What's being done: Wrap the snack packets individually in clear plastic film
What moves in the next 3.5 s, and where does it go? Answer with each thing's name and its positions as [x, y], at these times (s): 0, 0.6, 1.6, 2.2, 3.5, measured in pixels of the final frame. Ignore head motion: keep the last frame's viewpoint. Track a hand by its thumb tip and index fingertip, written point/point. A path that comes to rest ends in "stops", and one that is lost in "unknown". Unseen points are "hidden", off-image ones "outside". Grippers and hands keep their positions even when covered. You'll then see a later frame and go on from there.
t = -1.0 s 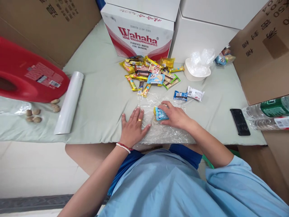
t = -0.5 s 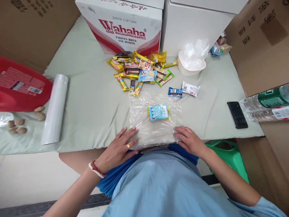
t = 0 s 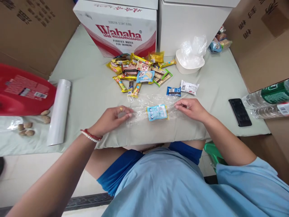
clear plastic film sheet: [154, 112] [155, 106] [151, 113] [151, 113] [160, 112]
left hand: [133, 115]/[132, 115] [137, 109]/[140, 104] [156, 115]/[156, 117] [126, 98]/[128, 101] [159, 116]/[159, 114]
right hand: [176, 107]/[174, 109] [162, 94]/[160, 91] [158, 112]/[158, 115] [160, 118]/[152, 122] [170, 109]/[171, 109]

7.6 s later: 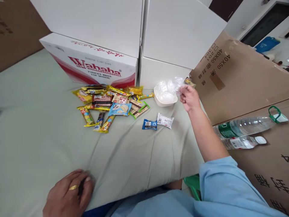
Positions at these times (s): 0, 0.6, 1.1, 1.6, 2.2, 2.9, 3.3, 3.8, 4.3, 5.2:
clear plastic film sheet: [176, 84] [132, 158] [126, 173] [132, 166] [124, 159] [124, 160] [130, 162] [137, 160] [131, 161] [136, 167]
left hand: [90, 179]/[92, 177] [126, 163]/[121, 163] [111, 174]/[116, 158] [120, 166]/[120, 174] [100, 168]/[115, 167] [122, 172]/[121, 171] [119, 172]/[114, 171] [99, 162]/[96, 161] [116, 144]/[114, 147] [103, 141]/[102, 140]
right hand: [177, 88]/[180, 91] [144, 155]/[145, 154] [141, 162]/[142, 158] [137, 162]/[143, 151] [114, 177]/[111, 176] [128, 168]/[132, 164] [149, 153]/[151, 152] [169, 149]/[169, 148] [142, 144]/[140, 146] [175, 179]/[167, 180]

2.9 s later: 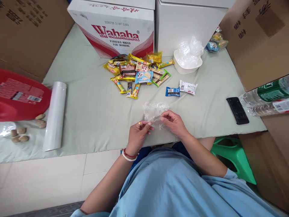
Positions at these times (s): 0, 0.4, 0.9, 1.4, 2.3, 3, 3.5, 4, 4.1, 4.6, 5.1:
clear plastic film sheet: [154, 113] [160, 115] [164, 115] [158, 119] [165, 120] [159, 120] [154, 122] [150, 123] [150, 123] [153, 121] [155, 120]
left hand: [154, 122]/[152, 124] [152, 121]/[147, 124] [135, 115]/[132, 117] [144, 107]/[143, 109] [134, 104]/[133, 103] [149, 120]/[152, 120] [141, 124]/[144, 119] [132, 139]/[136, 115] [130, 139]/[134, 115] [118, 131]/[129, 115] [152, 127]/[157, 124]
right hand: [158, 119]/[161, 119] [174, 110]/[176, 111] [193, 109]/[192, 109] [166, 108]/[164, 110] [201, 129]/[193, 129] [142, 139]/[135, 131] [150, 157]/[143, 158] [169, 117]/[170, 107] [170, 114]/[172, 105] [134, 144]/[130, 134] [134, 144]/[129, 136]

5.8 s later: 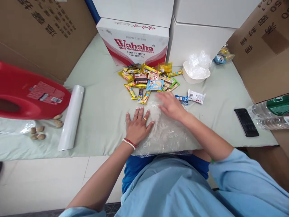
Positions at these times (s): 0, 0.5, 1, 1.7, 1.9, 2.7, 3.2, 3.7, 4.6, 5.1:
light blue snack packet: [155, 85] [161, 103] [162, 130] [167, 124] [173, 110] [180, 93] stops
green-edged wafer packet: [172, 86] [172, 86] [172, 86] [172, 86] [172, 86] [170, 84] [169, 86] [164, 115] [160, 124] [163, 123]
left hand: [152, 121]/[149, 110] [154, 122]/[150, 110] [152, 120]/[149, 110] [151, 120]/[149, 110] [151, 120]/[149, 110] [150, 119]/[148, 110] [150, 120]/[148, 110] [150, 119]/[148, 110] [149, 119]/[148, 110] [142, 143]/[149, 133]
right hand: [158, 106]/[153, 96] [163, 105]/[159, 98] [164, 138]/[160, 128] [167, 117]/[167, 123] [173, 102]/[174, 109] [175, 85]/[170, 79] [173, 88]/[170, 83] [167, 120]/[169, 114] [164, 130]/[159, 121] [179, 156]/[171, 135]

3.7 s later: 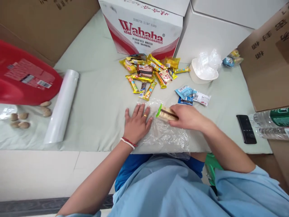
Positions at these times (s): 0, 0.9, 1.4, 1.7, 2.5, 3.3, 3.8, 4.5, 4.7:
clear plastic film sheet: [166, 130] [166, 130] [166, 130] [162, 127] [165, 117] [163, 120] [162, 120] [163, 122] [166, 123]
green-edged wafer packet: [168, 114] [162, 123] [165, 123] [165, 123] [165, 123] [161, 120] stops
left hand: [151, 117]/[150, 107] [150, 116]/[150, 107] [141, 142]/[149, 131] [139, 149]/[142, 145] [138, 112]/[141, 108] [161, 123]/[161, 126] [131, 99]/[126, 92] [141, 116]/[133, 101] [143, 117]/[145, 117]
right hand: [170, 120]/[173, 114] [165, 129]/[160, 120] [180, 159]/[174, 137] [182, 150]/[176, 148] [178, 106]/[175, 101] [166, 124]/[163, 126] [162, 129]/[160, 131] [162, 127]/[154, 118] [162, 127]/[153, 124]

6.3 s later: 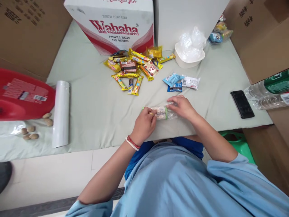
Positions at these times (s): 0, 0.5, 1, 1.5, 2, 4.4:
left hand: [155, 115]/[158, 112] [157, 119]/[160, 114] [158, 120]/[160, 114] [162, 116]/[160, 115] [160, 121]/[161, 113] unknown
right hand: [168, 104]/[168, 100] [188, 100]/[186, 105] [175, 114]/[174, 117] [186, 109]/[183, 111] [175, 116]/[174, 117] unknown

